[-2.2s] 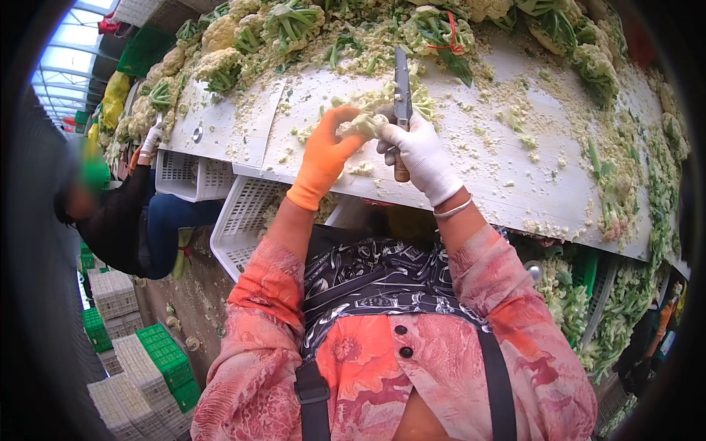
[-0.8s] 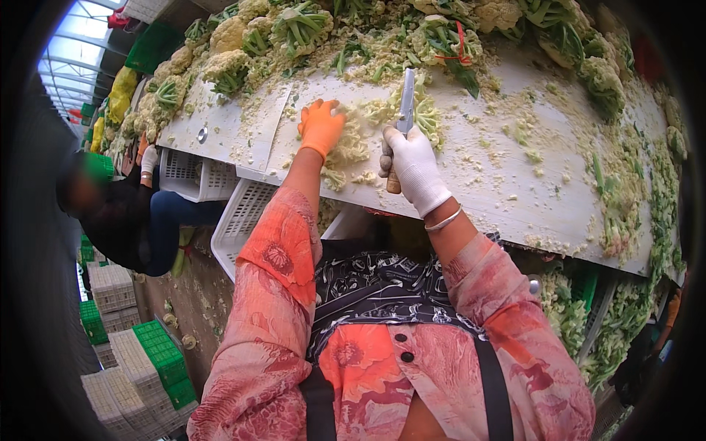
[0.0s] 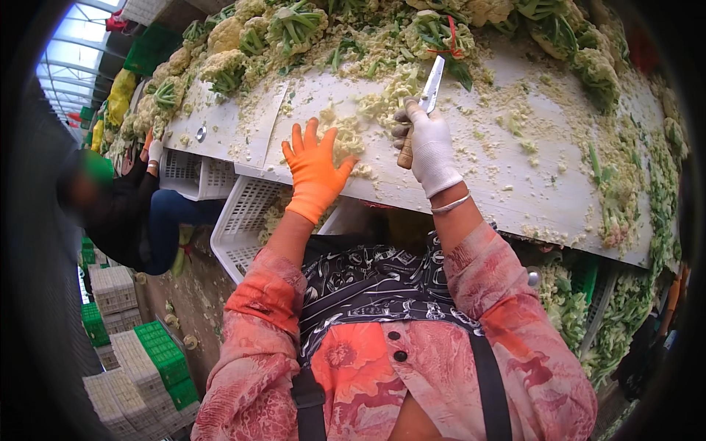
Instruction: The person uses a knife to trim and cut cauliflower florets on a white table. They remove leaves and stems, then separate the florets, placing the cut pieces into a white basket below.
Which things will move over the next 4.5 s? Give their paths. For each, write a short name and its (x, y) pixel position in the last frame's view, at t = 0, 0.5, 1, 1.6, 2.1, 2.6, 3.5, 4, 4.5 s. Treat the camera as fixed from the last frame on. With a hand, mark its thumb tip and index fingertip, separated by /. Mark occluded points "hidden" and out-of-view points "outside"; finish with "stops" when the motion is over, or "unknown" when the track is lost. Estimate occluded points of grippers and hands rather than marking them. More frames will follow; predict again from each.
knife with wooden handle: (422, 109) (414, 113) (417, 112) (434, 111) (460, 108) (446, 108) (361, 145) (332, 156) (402, 116)
pale cauliflower piece: (345, 141) (292, 154) hidden hidden hidden hidden hidden hidden hidden
small cauliflower floret: hidden hidden hidden hidden (363, 110) (364, 105) (340, 164) (321, 164) hidden
left hand: (350, 158)/(337, 131) (314, 187)/(309, 173) (308, 147)/(303, 136) (369, 113)/(369, 95) (297, 174)/(294, 166) (358, 118)/(354, 100) (333, 174)/(336, 153) (333, 166)/(337, 161) (349, 144)/(330, 132)
right hand: (406, 104)/(401, 106) (403, 108)/(397, 109) (403, 110)/(397, 111) (423, 103)/(418, 101) (451, 94)/(447, 96) (435, 98)/(428, 98) (343, 162)/(345, 154) (328, 182)/(332, 160) (385, 116)/(385, 111)

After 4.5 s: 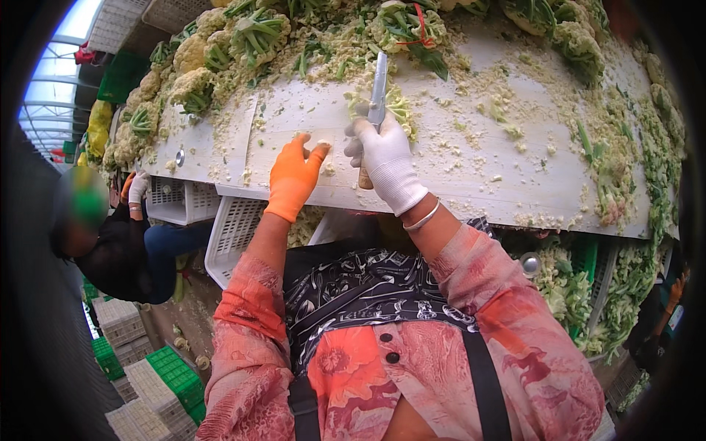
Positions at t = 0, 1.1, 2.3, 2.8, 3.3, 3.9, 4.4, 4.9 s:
knife with wooden handle: (375, 118) (307, 148) hidden (351, 124) (348, 142) (334, 154) (334, 167) (347, 163)
large cauliflower floret: (402, 112) (402, 112) (392, 110) (318, 149) (308, 148) (304, 149) (309, 161) (319, 159)
slender cauliflower floret: (356, 104) (311, 160) hidden hidden hidden hidden hidden hidden
left hand: (325, 152)/(305, 142) (315, 164)/(309, 154) (312, 166)/(309, 152) (314, 160)/(315, 137) (316, 149)/(296, 134) (273, 132)/(304, 131) (297, 147)/(307, 132) (302, 162)/(310, 140)
right hand: (356, 121)/(357, 114) (326, 161)/(321, 138) (389, 127)/(405, 115) (339, 140)/(337, 131) (346, 151)/(353, 148) (338, 166)/(337, 162) (327, 180)/(325, 189) (342, 173)/(342, 177)

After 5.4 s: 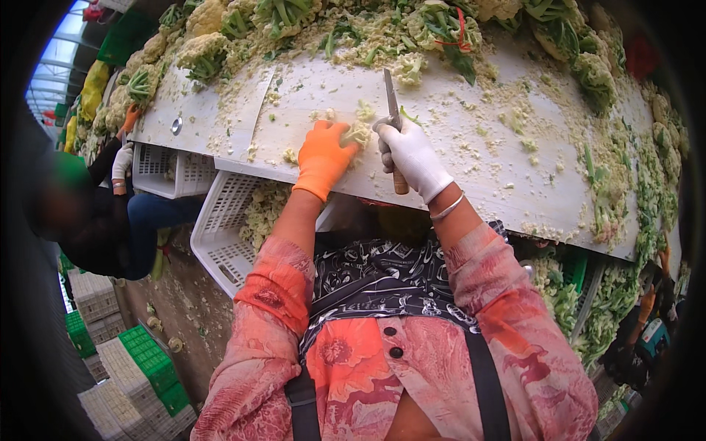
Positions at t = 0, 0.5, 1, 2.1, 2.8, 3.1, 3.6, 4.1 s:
knife with wooden handle: (395, 125) (435, 108) (473, 110) (375, 113) (331, 163) (308, 197) (334, 163) (417, 130)
large cauliflower floret: (356, 133) (322, 133) hidden hidden hidden hidden hidden hidden
round cauliflower floret: (409, 69) (409, 69) (409, 69) (349, 130) (315, 151) (286, 186) hidden hidden
left hand: (353, 138)/(340, 128) (324, 144)/(316, 128) (340, 186)/(347, 160) (321, 124)/(348, 110) (311, 146)/(308, 125) (279, 190)/(275, 162) (238, 184)/(237, 181) (355, 35)/(335, 21)
right hand: (380, 127)/(378, 130) (421, 101)/(415, 103) (481, 95)/(471, 98) (365, 129)/(369, 115) (328, 182)/(332, 189) (310, 209)/(315, 214) (327, 177)/(326, 174) (404, 134)/(398, 127)

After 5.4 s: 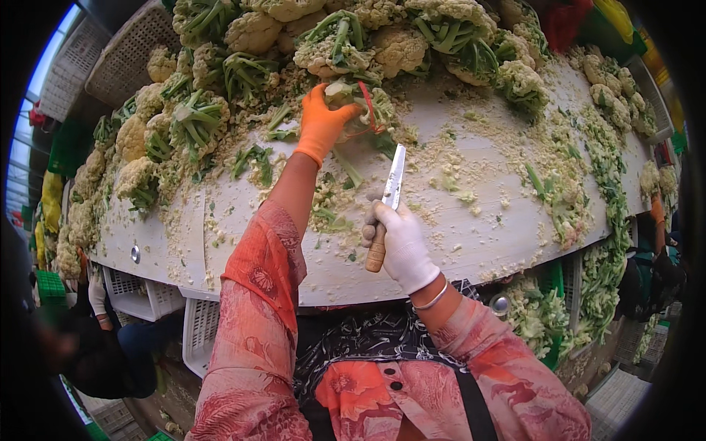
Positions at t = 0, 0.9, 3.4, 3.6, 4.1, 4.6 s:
knife with wooden handle: (387, 205) (399, 195) hidden (432, 189) (387, 241) (357, 257)
leafy cauliflower head: (357, 108) (312, 228) (408, 217) (386, 214) (327, 219) (328, 220)
red string: (370, 108) (323, 227) hidden hidden hidden (500, 388)
left hand: (357, 108)/(326, 85) (305, 238)/(275, 215) (377, 280)/(389, 257) (358, 243)/(345, 213) (308, 222)/(297, 191) (307, 228)/(298, 196)
right hand: (377, 204)/(371, 198) (374, 204)/(372, 206) (431, 216)/(425, 203) (424, 211)/(416, 190) (380, 258)/(387, 239) (356, 268)/(362, 258)

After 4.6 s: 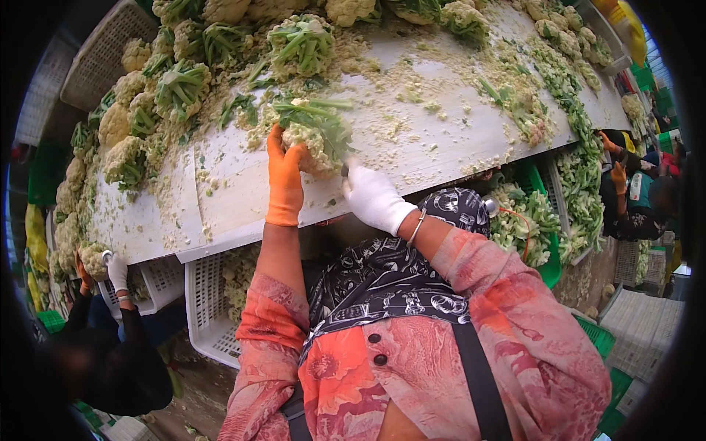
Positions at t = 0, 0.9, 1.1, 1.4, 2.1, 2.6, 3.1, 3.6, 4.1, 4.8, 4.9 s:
knife with wooden handle: (346, 169) (367, 171) (373, 171) (363, 172) (354, 159) (387, 127) (371, 121) (382, 124) (363, 116) (393, 123) (393, 122)
leafy cauliflower head: (316, 137) (319, 138) (312, 140) (317, 139) (320, 138) (281, 161) stops
cauliflower chunk with stalk: hidden hidden hidden hidden hidden (328, 98) (332, 102) (333, 112) (327, 112) (333, 104) (333, 104)
green leafy stem: hidden hidden hidden hidden hidden (326, 132) (345, 132) (363, 133) (357, 133) (366, 140) (366, 140)
left hand: (298, 144)/(285, 126) (313, 132)/(279, 132) (291, 130)/(272, 134) (301, 127)/(277, 134) (322, 135)/(287, 130) (245, 153)/(236, 144) (341, 148)/(335, 130) (352, 160)/(354, 136) (348, 161)/(352, 138) (358, 163)/(362, 157) (358, 163)/(362, 157)
right hand: (348, 179)/(351, 170) (359, 170)/(360, 171) (380, 183)/(384, 180) (366, 184)/(370, 176) (359, 173)/(364, 178) (383, 140)/(384, 142) (360, 124)/(361, 127) (390, 133)/(391, 127) (378, 122)/(375, 119) (410, 131)/(409, 127) (413, 129)/(412, 125)

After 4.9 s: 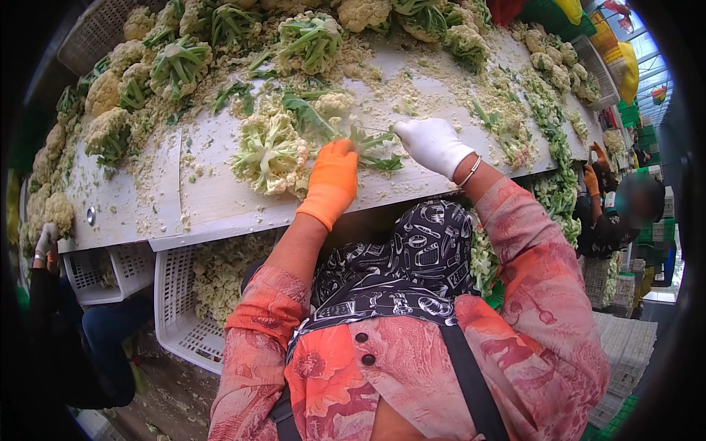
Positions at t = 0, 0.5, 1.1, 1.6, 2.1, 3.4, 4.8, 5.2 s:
knife with wooden handle: (388, 131) (382, 129) (379, 134) (381, 141) (457, 150) (315, 120) (204, 312) (208, 321)
cauliflower chunk with stalk: (333, 106) (333, 106) (333, 106) (333, 106) (333, 106) (293, 145) (195, 301) (188, 305)
green leafy stem: (359, 146) (362, 150) (366, 155) (367, 155) (433, 155) hidden hidden hidden
left hand: (349, 167)/(354, 161) (350, 168)/(355, 160) (353, 170)/(359, 163) (356, 165)/(360, 158) (396, 187)/(404, 180) (248, 131)/(273, 118) (177, 316)/(168, 302) (178, 314)/(161, 307)
right hand: (408, 140)/(406, 136) (393, 136)/(396, 133) (382, 142)/(385, 140) (382, 152)/(380, 137) (445, 177)/(452, 151) (302, 138)/(309, 139) (216, 327)/(228, 322) (214, 335)/(226, 333)

